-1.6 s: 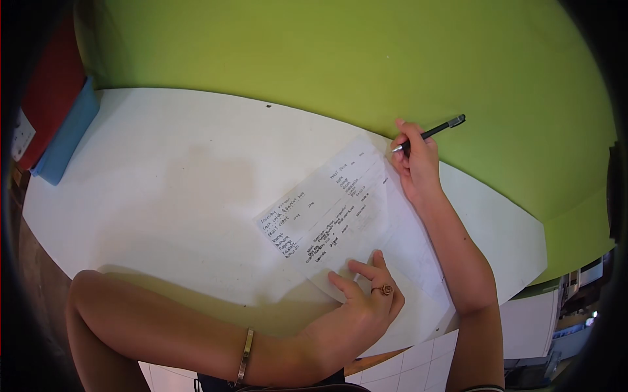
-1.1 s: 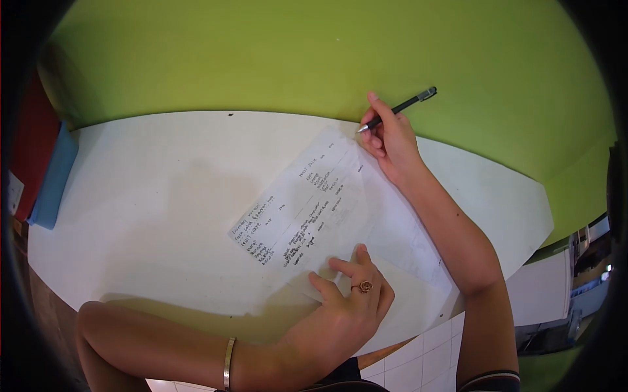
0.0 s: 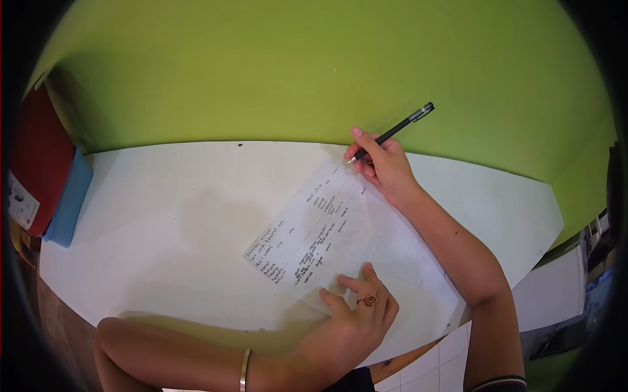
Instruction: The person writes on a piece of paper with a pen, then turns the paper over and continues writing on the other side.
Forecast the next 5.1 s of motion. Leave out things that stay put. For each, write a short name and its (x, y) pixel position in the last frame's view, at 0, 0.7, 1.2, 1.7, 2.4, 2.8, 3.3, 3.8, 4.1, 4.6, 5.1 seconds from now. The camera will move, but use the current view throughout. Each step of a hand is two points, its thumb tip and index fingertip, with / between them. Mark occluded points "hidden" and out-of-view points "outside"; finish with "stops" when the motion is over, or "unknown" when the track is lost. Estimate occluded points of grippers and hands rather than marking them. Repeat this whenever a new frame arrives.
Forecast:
black pen: (391, 132) (390, 131) (389, 132) (391, 132) (364, 142) (367, 147) (368, 148) (368, 147) (370, 147) stops
right hand: (357, 129)/(352, 156) (354, 129)/(350, 157) (353, 130)/(349, 158) (356, 129)/(351, 156) (317, 172)/(342, 190) (325, 183)/(351, 189) (327, 185)/(351, 191) (328, 187)/(352, 191) (328, 188)/(353, 190) (331, 185)/(356, 188) (332, 177)/(356, 185)

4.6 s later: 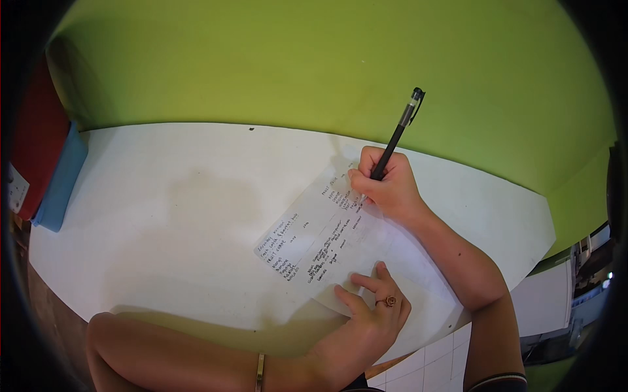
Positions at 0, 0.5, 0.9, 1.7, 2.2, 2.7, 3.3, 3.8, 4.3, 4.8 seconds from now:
black pen: (394, 142) (396, 143) (401, 142) (397, 147) (397, 146) (407, 138) stops
right hand: (350, 178)/(376, 183) (353, 170)/(376, 180) (359, 161)/(380, 172) (351, 186)/(377, 189) (351, 184)/(379, 189) (372, 152)/(390, 161) (375, 144)/(392, 155) (370, 143)/(387, 154) stops

